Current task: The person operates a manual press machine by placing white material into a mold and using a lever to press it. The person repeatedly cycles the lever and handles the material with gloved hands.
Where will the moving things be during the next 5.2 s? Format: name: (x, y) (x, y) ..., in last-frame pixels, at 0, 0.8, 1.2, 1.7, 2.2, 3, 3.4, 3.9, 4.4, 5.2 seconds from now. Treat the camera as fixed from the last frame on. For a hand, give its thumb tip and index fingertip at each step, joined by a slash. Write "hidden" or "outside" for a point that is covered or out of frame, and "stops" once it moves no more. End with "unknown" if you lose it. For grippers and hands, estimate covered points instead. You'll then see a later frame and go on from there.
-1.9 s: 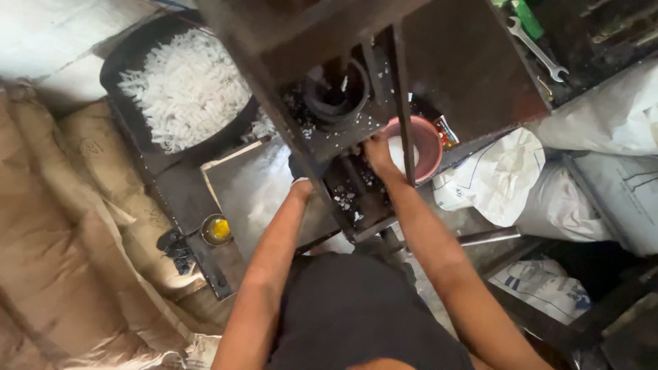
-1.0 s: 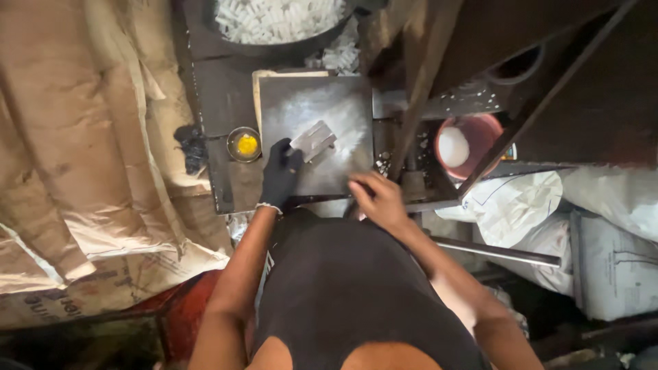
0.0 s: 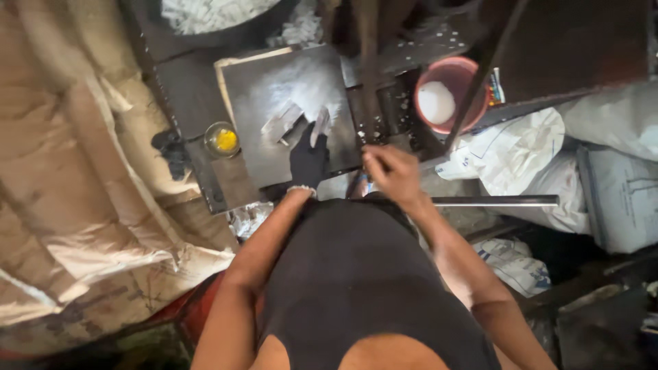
steel mold half with guide pins: (281, 122) (281, 122) (286, 146) (308, 134) (325, 134) (295, 131) (293, 125) (291, 131) (297, 134) (280, 141)
steel mold insert with core pins: hidden hidden hidden hidden hidden (278, 128) (278, 111) (277, 119) (280, 125) (266, 133)
white molded plastic piece: hidden hidden hidden (311, 132) (305, 132) (296, 132) (305, 138) (313, 144) (288, 54) hidden
left hand: (324, 135)/(316, 123) (310, 97)/(314, 86) (301, 170)/(275, 120) (289, 118)/(303, 111) (326, 149)/(323, 101) (286, 135)/(273, 95) (267, 105)/(272, 100) (263, 114)/(269, 110) (276, 156)/(262, 137) (288, 146)/(271, 135)
right hand: (367, 154)/(367, 146) (407, 132)/(409, 128) (408, 129)/(412, 128) (409, 128)/(413, 127) (408, 130)/(410, 126) (346, 158)/(348, 152) (300, 129)/(301, 132) (325, 149)/(322, 151) (300, 66)/(297, 70) (285, 122)/(269, 114)

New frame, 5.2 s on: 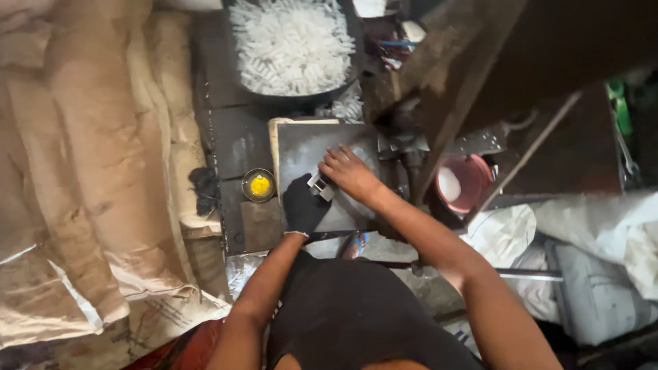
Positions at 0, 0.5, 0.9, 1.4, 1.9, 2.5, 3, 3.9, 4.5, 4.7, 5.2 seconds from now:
steel mold half with guide pins: (325, 189) (328, 181) (328, 181) (328, 181) (328, 181) (340, 166) (388, 125) (395, 135) (400, 141) stops
steel mold half with holes: hidden hidden hidden (375, 167) (343, 190) (348, 173) (389, 132) hidden hidden hidden hidden
steel vise handle bar: (504, 273) (504, 273) (504, 273) (504, 273) (504, 273) (504, 273) (504, 273) (504, 273) (423, 265) (433, 265) (434, 257)
left hand: (331, 195)/(316, 182) (330, 207)/(318, 200) (383, 162)/(375, 146) (373, 180)/(366, 168) (310, 197)/(302, 185) (347, 185)/(329, 159) (390, 140)/(377, 113) (381, 146)/(380, 137) (341, 205)/(342, 205) (354, 235)/(356, 232) (348, 272)/(336, 265)
right hand: (335, 174)/(323, 164) (358, 207)/(354, 196) (442, 201)/(445, 201) (429, 212)/(430, 211) (338, 190)/(351, 171) (395, 210)/(393, 205) (431, 190)/(433, 188) (436, 199)/(437, 197) (397, 223)/(400, 221) (378, 229)/(376, 230) (553, 230)/(530, 238)

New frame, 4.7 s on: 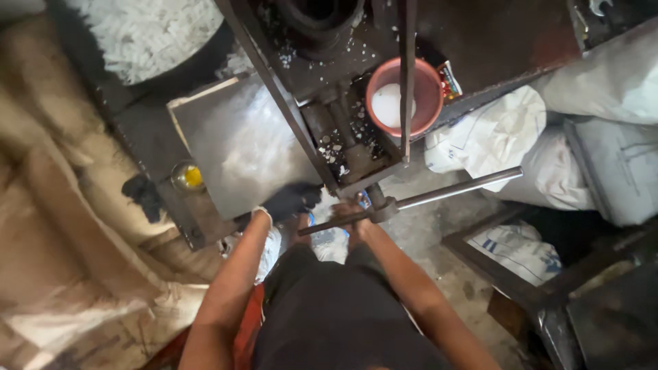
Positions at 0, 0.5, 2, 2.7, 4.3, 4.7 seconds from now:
steel vise handle bar: (411, 201) (407, 197) (422, 187) stops
left hand: (313, 198)/(317, 194) (326, 234)/(317, 229) (343, 137)/(350, 137) (346, 136)/(350, 137) (346, 149)/(347, 141) (348, 146)/(351, 140)
right hand: (346, 181)/(349, 181) (536, 121)/(515, 139) outside outside outside unknown

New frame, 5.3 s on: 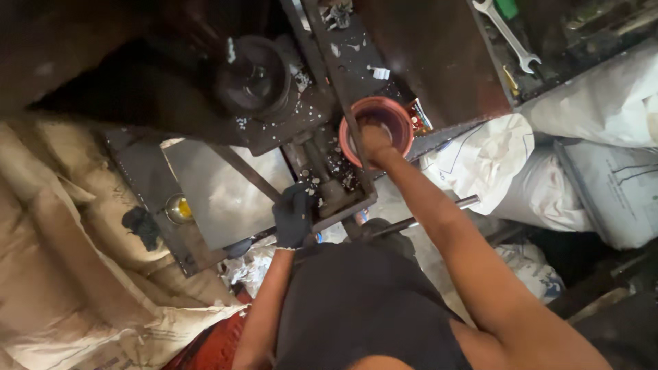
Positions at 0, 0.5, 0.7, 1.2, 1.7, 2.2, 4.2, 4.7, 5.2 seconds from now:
steel vise handle bar: (406, 222) (406, 222) (406, 222) (406, 222) (406, 222) (406, 222) (370, 229) (382, 230) (308, 249)
handful of white plastic granules: hidden (369, 129) (379, 136) (386, 68) outside hidden hidden hidden hidden
left hand: (302, 193)/(305, 185) (301, 190)/(306, 185) (302, 192)/(306, 184) (306, 187)/(310, 182) (309, 186)/(316, 190) (313, 186)/(315, 185) (303, 266)/(294, 269) (315, 259)/(311, 258) (307, 241)/(310, 247)
right hand: (359, 132)/(359, 126) (359, 133)/(364, 138) (374, 115)/(377, 128) (388, 25)/(388, 52) outside outside (599, 86)/(639, 71) (506, 167)/(491, 183) (272, 294)/(274, 292)

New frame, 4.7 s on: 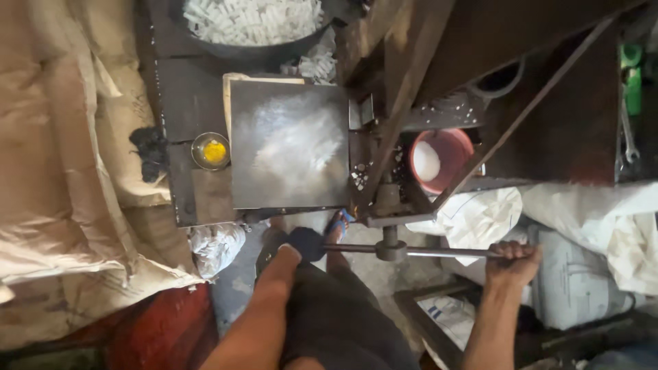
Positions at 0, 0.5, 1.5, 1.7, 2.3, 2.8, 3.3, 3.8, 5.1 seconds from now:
steel mold half with guide pins: (366, 109) (366, 109) hidden hidden hidden (308, 121) (281, 137) stops
steel mold half with holes: hidden hidden hidden hidden hidden (308, 132) (283, 146) (282, 147) (288, 151)
steel vise handle bar: (416, 251) (379, 251) (434, 261) stops
left hand: (322, 249)/(315, 246) (331, 231)/(327, 237) (327, 348)/(363, 356) (293, 207)/(330, 205) (348, 114)/(349, 96) (304, 139)/(288, 112) (283, 155)/(257, 134) (283, 157)/(260, 134) (238, 150)/(243, 150)
right hand: (544, 239)/(529, 249) (291, 273)/(288, 271) (395, 155)/(399, 148) (403, 136)/(403, 136) (400, 125)/(400, 118) (392, 135)/(386, 138) (386, 117)/(386, 117) (376, 119)/(378, 122) (275, 171)/(312, 136)

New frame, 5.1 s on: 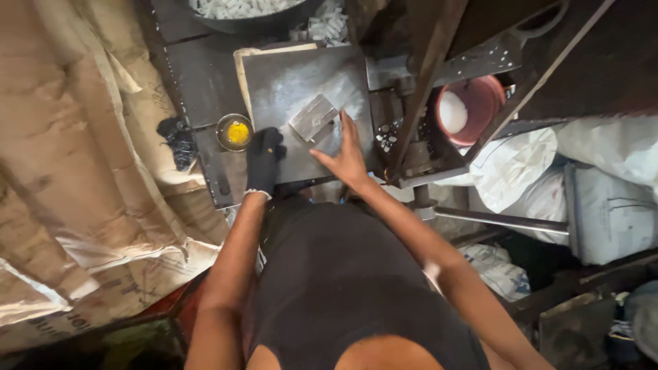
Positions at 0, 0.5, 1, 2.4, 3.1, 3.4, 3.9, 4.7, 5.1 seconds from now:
steel mold half with guide pins: (311, 116) (311, 116) (311, 116) (337, 135) (359, 128) (358, 121) (322, 122) (309, 119) (305, 124)
steel mold half with holes: (323, 127) (334, 148) (353, 99) hidden hidden hidden hidden hidden hidden
steel mold insert with core pins: hidden hidden hidden hidden hidden hidden (298, 117) (295, 103) (285, 114)
white molded plastic piece: hidden hidden hidden (334, 131) hidden hidden hidden (315, 133) (334, 133)
left hand: (273, 134)/(277, 133) (315, 181)/(309, 155) (361, 107)/(355, 94) (319, 114)/(328, 115) (347, 143)/(350, 98) (345, 137)/(350, 100) (307, 134)/(297, 82) (289, 96)/(289, 91) (267, 115)/(272, 108)
right hand: (313, 150)/(345, 108) (321, 164)/(347, 119) (424, 135)/(428, 132) (426, 134)/(428, 134) (427, 133)/(429, 132) (427, 134)/(429, 131) (381, 164)/(382, 159) (325, 136)/(321, 137) (343, 142)/(338, 145)

